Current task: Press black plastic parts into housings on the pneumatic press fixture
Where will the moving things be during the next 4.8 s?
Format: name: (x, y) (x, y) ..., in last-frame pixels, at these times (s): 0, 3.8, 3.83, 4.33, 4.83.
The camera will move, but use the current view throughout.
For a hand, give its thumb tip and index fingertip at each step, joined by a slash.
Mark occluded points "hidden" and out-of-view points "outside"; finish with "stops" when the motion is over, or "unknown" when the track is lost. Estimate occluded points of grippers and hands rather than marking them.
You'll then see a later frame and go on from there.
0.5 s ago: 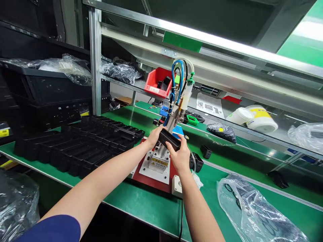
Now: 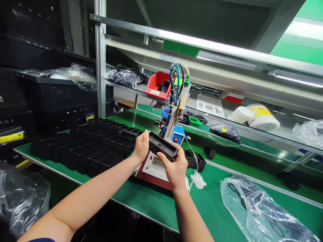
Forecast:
ribbed black plastic cover: hidden outside outside (122, 214) (127, 211)
left hand: (146, 130)/(152, 136) outside outside (110, 224)/(112, 195) (113, 214)/(117, 200)

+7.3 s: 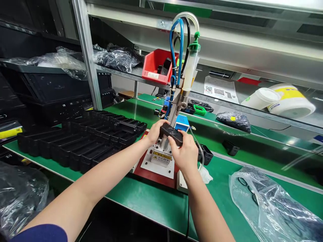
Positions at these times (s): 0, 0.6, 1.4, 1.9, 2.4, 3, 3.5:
left hand: (162, 123)/(169, 125) (160, 123)/(166, 126) (132, 181)/(132, 174) (126, 182)/(132, 179) (125, 179)/(130, 176) stops
right hand: (170, 137)/(178, 131) (169, 139)/(177, 133) (240, 181)/(238, 182) (243, 186)/(243, 191) (175, 133)/(173, 132) (164, 142)/(165, 130) (160, 142)/(161, 129)

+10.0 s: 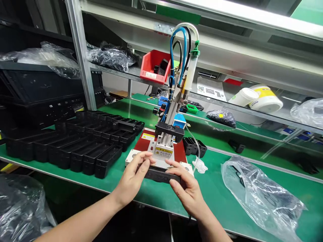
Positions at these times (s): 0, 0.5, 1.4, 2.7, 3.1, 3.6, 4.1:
black plastic housing with round hole: (160, 175) (171, 124) (169, 124) (174, 165) (173, 194) (172, 147) (173, 125)
left hand: (146, 162)/(152, 155) (166, 115)/(168, 113) (162, 109)/(167, 113) (157, 149)/(165, 153) (167, 164)/(178, 180) (168, 146)/(170, 136) (169, 116)/(171, 119)
right hand: (172, 180)/(166, 173) (177, 128)/(175, 126) (180, 124)/(175, 126) (181, 188)/(173, 141) (176, 219)/(161, 174) (172, 156)/(173, 139) (174, 127)/(174, 120)

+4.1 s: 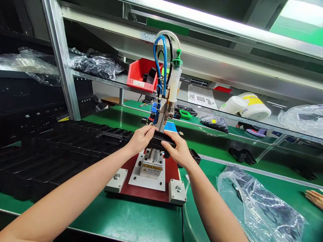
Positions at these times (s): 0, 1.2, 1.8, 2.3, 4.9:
black plastic housing with round hole: (160, 138) (157, 137) (157, 137) (159, 139) (139, 227)
left hand: (155, 128)/(158, 131) (149, 127)/(156, 130) (147, 128)/(155, 131) (150, 128)/(156, 132) (143, 229)/(147, 219)
right hand: (161, 141)/(161, 132) (168, 136)/(161, 134) (168, 136)/(160, 133) (167, 132)/(160, 133) (147, 232)/(137, 212)

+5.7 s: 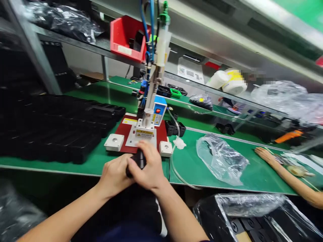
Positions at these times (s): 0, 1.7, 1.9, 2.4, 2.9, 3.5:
black plastic housing with round hole: (136, 162) (137, 165) (139, 160) (137, 152) (146, 170) (152, 156)
left hand: (134, 168)/(133, 164) (123, 151)/(127, 151) (127, 145)/(130, 146) (145, 160)/(146, 154) (145, 179)/(149, 168) (143, 177)/(144, 157)
right hand: (130, 162)/(134, 146) (152, 169)/(152, 154) (154, 165)/(154, 153) (148, 165)/(154, 151) (151, 160)/(144, 159) (161, 148)/(155, 148)

